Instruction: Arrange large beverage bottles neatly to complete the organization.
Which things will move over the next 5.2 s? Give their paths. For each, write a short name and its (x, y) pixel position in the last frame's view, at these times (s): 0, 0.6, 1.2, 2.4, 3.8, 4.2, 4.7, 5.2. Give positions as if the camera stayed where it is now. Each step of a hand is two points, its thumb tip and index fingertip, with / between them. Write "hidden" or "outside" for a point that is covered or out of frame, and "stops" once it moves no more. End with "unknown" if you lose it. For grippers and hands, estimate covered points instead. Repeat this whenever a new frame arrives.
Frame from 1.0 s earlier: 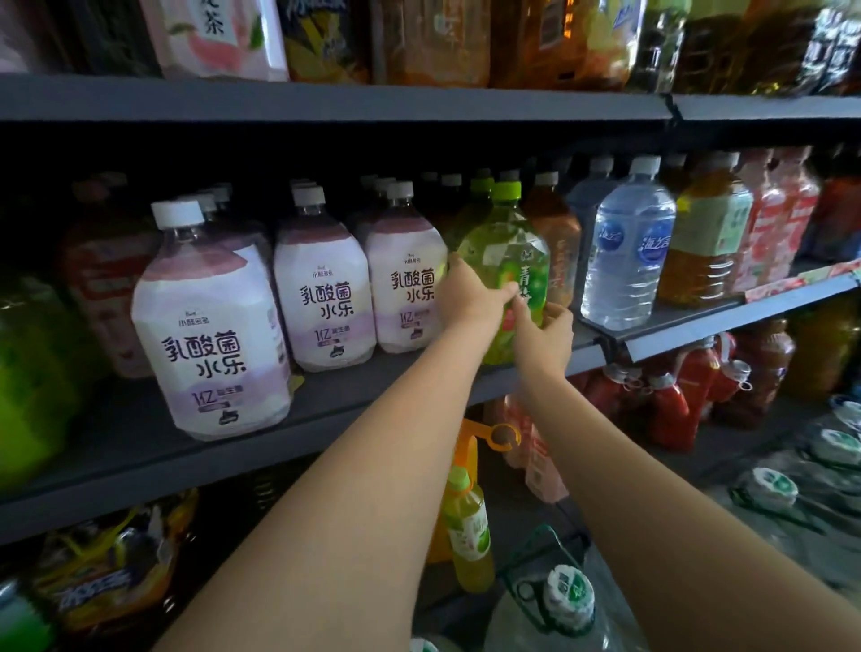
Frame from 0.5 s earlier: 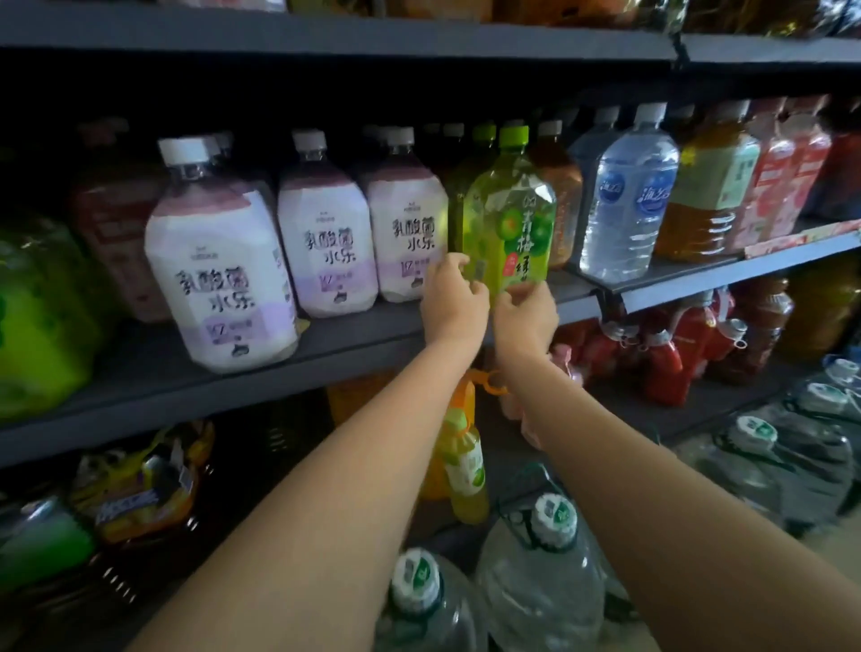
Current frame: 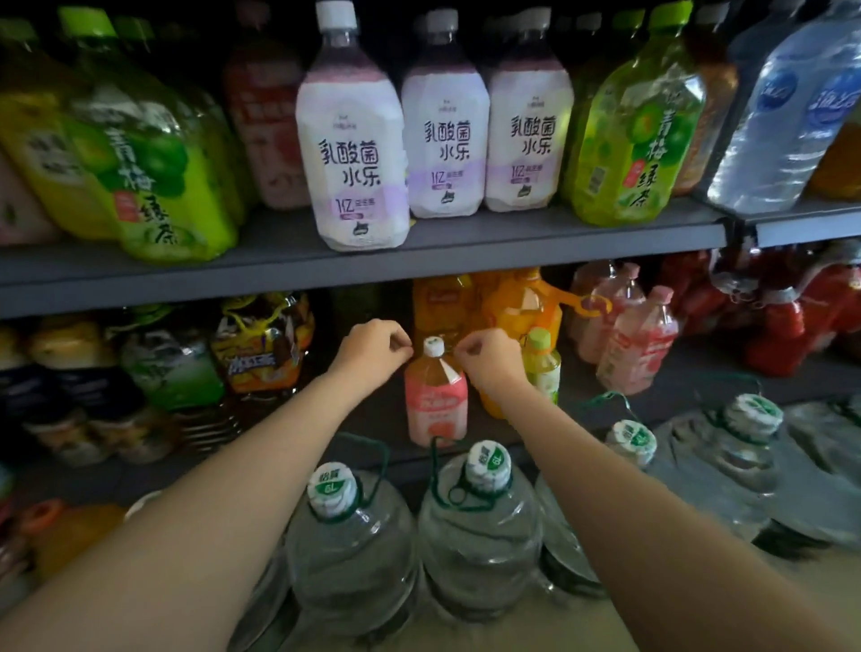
pink-label peach drink bottle: (436, 397) (418, 406) (309, 379) (222, 155) (247, 134) (259, 133) (271, 131) (252, 125)
left hand: (411, 349)/(411, 347) (390, 393)/(383, 379) (328, 403)/(329, 333) (216, 149)/(162, 78) (137, 237)/(195, 177) (147, 233)/(192, 173) (187, 257)/(203, 176) (273, 216)/(293, 126)
right hand: (461, 349)/(455, 351) (422, 374)/(409, 351) (290, 321)/(289, 301) (248, 141)/(218, 86) (278, 244)/(287, 211) (270, 230)/(272, 178) (264, 249)/(258, 211) (353, 185)/(375, 98)

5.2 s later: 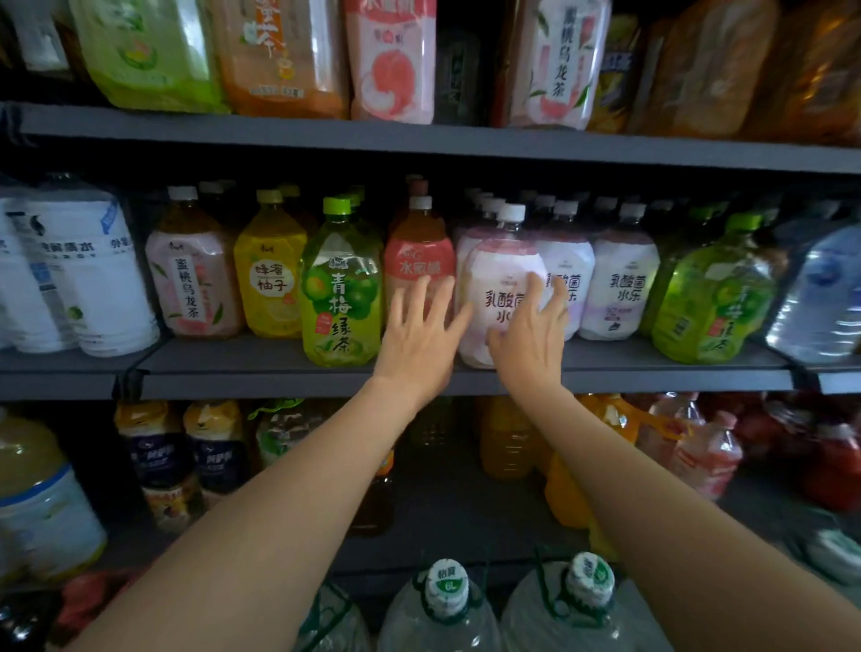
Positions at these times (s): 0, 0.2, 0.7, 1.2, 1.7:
left hand: (442, 347)/(469, 287) (459, 359)/(495, 300) (439, 401)/(458, 343) (374, 402)/(376, 339) (341, 407)/(342, 337)
right hand: (501, 327)/(526, 271) (514, 337)/(534, 267) (501, 357)/(499, 326) (428, 383)/(418, 345) (389, 399)/(369, 334)

